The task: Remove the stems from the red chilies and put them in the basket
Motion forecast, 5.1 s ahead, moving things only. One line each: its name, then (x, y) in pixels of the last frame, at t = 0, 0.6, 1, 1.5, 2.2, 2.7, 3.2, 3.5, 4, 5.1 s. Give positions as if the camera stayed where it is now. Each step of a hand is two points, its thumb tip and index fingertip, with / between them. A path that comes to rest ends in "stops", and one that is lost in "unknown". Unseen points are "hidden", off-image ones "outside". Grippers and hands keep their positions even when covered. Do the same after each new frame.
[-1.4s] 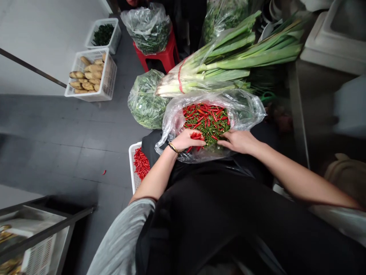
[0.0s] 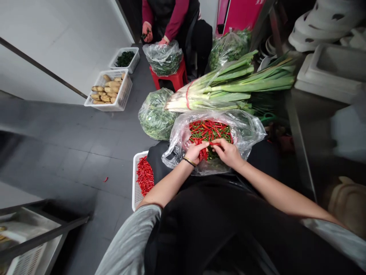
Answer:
handful of red chilies: (202, 151) (209, 156) (207, 158) (198, 150) (195, 149) (203, 158) (196, 156) (196, 148) (194, 149) (193, 146)
left hand: (210, 143)/(207, 144) (221, 167)/(209, 162) (219, 164)/(212, 163) (206, 145)/(202, 144) (202, 145)/(202, 142) (212, 162)/(210, 159) (199, 153)/(203, 153) (205, 148)/(205, 143) (201, 148)/(201, 147) (201, 146)/(198, 141)
right hand: (213, 147)/(212, 143) (212, 160)/(219, 166) (213, 147)/(215, 152) (208, 142)/(209, 143) (206, 135)/(211, 137) (206, 151)/(213, 160) (204, 132)/(204, 131) (210, 137)/(212, 139) (214, 151)/(218, 149) (213, 138)/(217, 142)

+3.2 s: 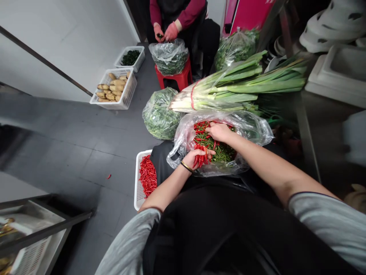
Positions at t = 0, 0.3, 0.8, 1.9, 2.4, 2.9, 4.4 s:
handful of red chilies: (201, 156) (201, 148) (198, 149) (198, 146) (203, 151) (201, 149) hidden
left hand: (204, 153)/(208, 153) (210, 148)/(210, 143) (206, 149)/(205, 147) (207, 146)/(203, 141) (212, 152)/(211, 142) (206, 148)/(206, 143) (153, 143)/(154, 143)
right hand: (209, 132)/(208, 131) (215, 138)/(218, 139) (218, 151)/(222, 150) (219, 138)/(222, 143) (212, 147)/(214, 148) (213, 147)/(217, 150) (223, 138)/(224, 141)

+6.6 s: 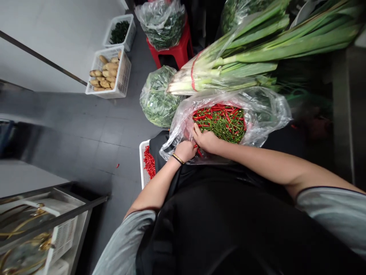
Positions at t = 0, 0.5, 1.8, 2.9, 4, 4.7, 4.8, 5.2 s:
handful of red chilies: (196, 148) hidden (193, 134) (204, 133) (204, 137) (207, 138) (202, 137) (210, 133)
left hand: (195, 146)/(193, 148) (205, 156)/(198, 153) (195, 135)/(205, 131) (218, 128)/(217, 131) (217, 138)/(213, 143) (221, 134)/(217, 137) (208, 131)/(209, 135) (225, 132)/(217, 133)
right hand: (197, 140)/(191, 129) (194, 140)/(186, 138) (234, 142)/(236, 144) (237, 131)/(237, 131) (227, 143)/(230, 143) (227, 133)/(232, 138) (229, 140)/(237, 142) (231, 137)/(237, 139)

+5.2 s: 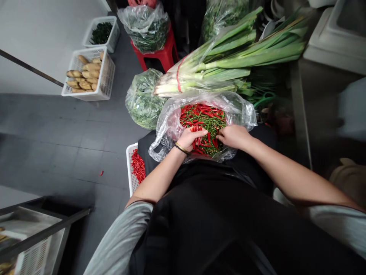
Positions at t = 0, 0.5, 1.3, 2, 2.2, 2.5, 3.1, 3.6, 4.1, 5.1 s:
handful of red chilies: (196, 134) (199, 133) (182, 130) (200, 146) (186, 134) (198, 136) (197, 130) (192, 136) (196, 132) (189, 134)
left hand: (209, 132)/(202, 133) (213, 130)/(206, 132) (186, 115)/(184, 124) (210, 148)/(204, 146) (196, 129)/(191, 131) (209, 136)/(203, 134) (210, 135)/(202, 133) (199, 144)/(200, 134) (200, 139)/(199, 123) (201, 133)/(190, 135)
right hand: (217, 137)/(221, 139) (209, 139)/(210, 140) (209, 139)/(216, 139) (211, 134)/(215, 140) (205, 131)/(210, 133) (210, 126)/(212, 129) (207, 127)/(211, 130) (208, 138)/(209, 138) (208, 131)/(207, 134) (202, 126)/(203, 130)

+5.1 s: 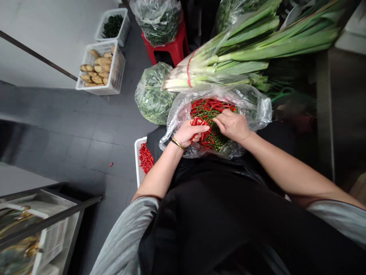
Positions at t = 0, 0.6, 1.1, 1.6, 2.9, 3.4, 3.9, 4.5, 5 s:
handful of red chilies: (199, 128) (207, 129) (208, 129) (203, 128) (199, 134) (205, 137) (196, 131) (211, 146) (207, 140)
left hand: (212, 127)/(200, 129) (215, 136)/(208, 132) (219, 138)/(210, 135) (212, 126)/(216, 118) (209, 132)/(209, 130) (210, 130)/(211, 134) (209, 127)/(205, 132) (216, 154)/(214, 150) (217, 151)/(211, 141)
right hand: (212, 121)/(213, 125) (215, 127)/(216, 129) (211, 130)/(219, 136) (212, 125)/(218, 132) (228, 114)/(230, 115) unknown

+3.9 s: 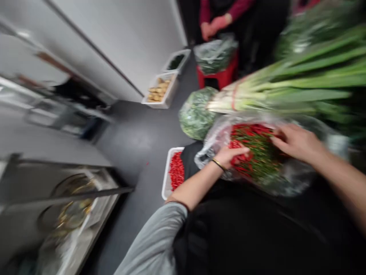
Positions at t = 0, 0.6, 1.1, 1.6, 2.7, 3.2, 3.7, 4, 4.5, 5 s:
handful of red chilies: (239, 151) (254, 172) (250, 163) (243, 160) (243, 155) (250, 160) (245, 156) (237, 156) hidden hidden
left hand: (256, 151)/(249, 155) (260, 183)/(258, 178) (262, 178)/(255, 167) (254, 160)/(255, 157) (256, 160)/(249, 156) (257, 169)/(251, 165) (259, 166)/(254, 161) (251, 160)/(245, 157) unknown

